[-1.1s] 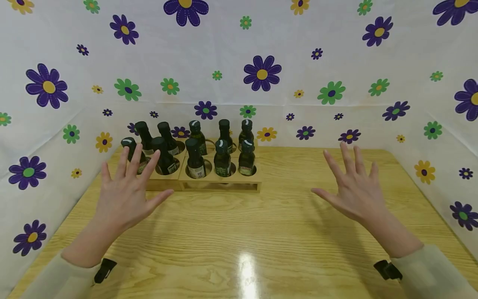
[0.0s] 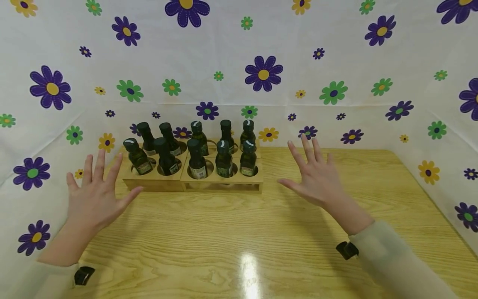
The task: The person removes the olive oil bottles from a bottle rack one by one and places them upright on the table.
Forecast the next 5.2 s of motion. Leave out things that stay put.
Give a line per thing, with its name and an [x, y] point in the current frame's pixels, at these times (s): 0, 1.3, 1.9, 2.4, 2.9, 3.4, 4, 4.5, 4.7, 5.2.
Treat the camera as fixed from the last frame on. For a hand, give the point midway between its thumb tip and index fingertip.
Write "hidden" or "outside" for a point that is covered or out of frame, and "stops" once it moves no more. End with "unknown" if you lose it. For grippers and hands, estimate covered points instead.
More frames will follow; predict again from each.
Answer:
small green olive oil bottle: [249, 159] [249, 159] [249, 159] [249, 158] [250, 158] [264, 144] [288, 141] [290, 146] stops
right hand: [284, 161] [258, 159] [253, 157] [251, 159] [253, 157] [265, 143] [289, 139] [292, 143] [292, 142] [295, 140]

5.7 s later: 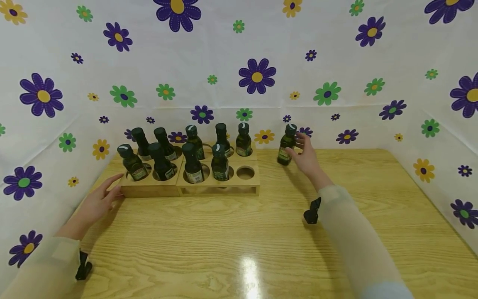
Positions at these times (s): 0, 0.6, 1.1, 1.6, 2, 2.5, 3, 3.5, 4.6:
small green olive oil bottle: [243, 140] [243, 140] [243, 140] [243, 140] [244, 141] [246, 140] [247, 136] [251, 138] [298, 150]
right hand: [292, 140] [290, 146] [260, 144] [247, 140] [245, 140] [247, 139] [249, 132] [254, 134] [300, 145]

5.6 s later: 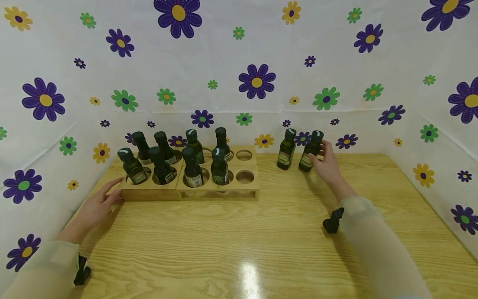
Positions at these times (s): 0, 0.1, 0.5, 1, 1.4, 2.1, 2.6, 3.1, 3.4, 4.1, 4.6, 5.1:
right hand: [313, 147] [312, 147] [309, 146] [305, 145] [308, 145] [301, 150] [266, 157] [235, 164] [226, 165] [221, 165] [223, 165] [224, 157]

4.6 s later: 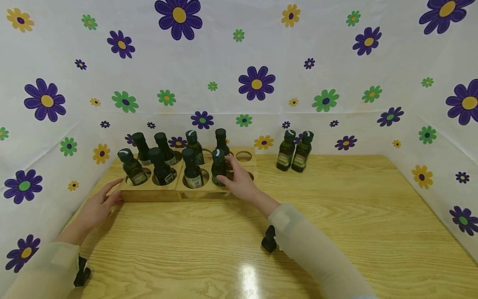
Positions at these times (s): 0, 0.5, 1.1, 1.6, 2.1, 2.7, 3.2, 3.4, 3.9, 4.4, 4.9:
small olive oil bottle with green label: [220, 167] [221, 162] [243, 154] [275, 150] [306, 154] [320, 154] [323, 154] [323, 154] [321, 155] stops
right hand: [222, 165] [224, 158] [246, 150] [278, 145] [306, 148] [322, 150] [325, 149] [326, 149] [323, 149] [320, 149] [327, 150]

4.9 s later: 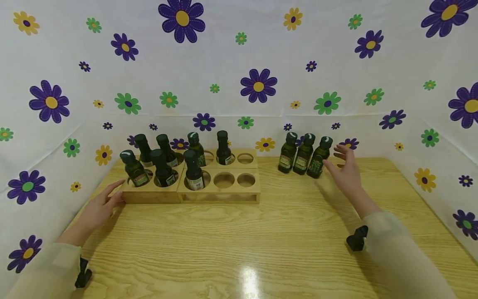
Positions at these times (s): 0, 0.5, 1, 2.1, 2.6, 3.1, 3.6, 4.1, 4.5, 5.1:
dark long-necked olive oil bottle: [223, 149] [223, 149] [223, 149] [223, 149] [223, 148] [223, 149] [225, 148] [228, 144] [232, 139] [255, 136]
right hand: [329, 152] [299, 153] [254, 154] [225, 147] [224, 149] [225, 151] [226, 151] [230, 143] [234, 138] [256, 137]

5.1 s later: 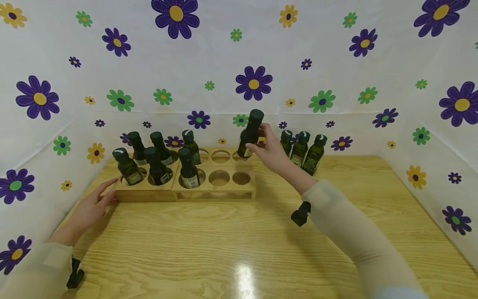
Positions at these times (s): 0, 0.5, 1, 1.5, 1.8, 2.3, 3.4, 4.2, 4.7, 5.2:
dark long-necked olive oil bottle: [250, 135] [287, 143] [317, 155] [335, 159] [337, 159] [333, 159] stops
right hand: [251, 135] [288, 142] [316, 155] [334, 159] [336, 158] [332, 158] [338, 158] [271, 164] [233, 163] [208, 167]

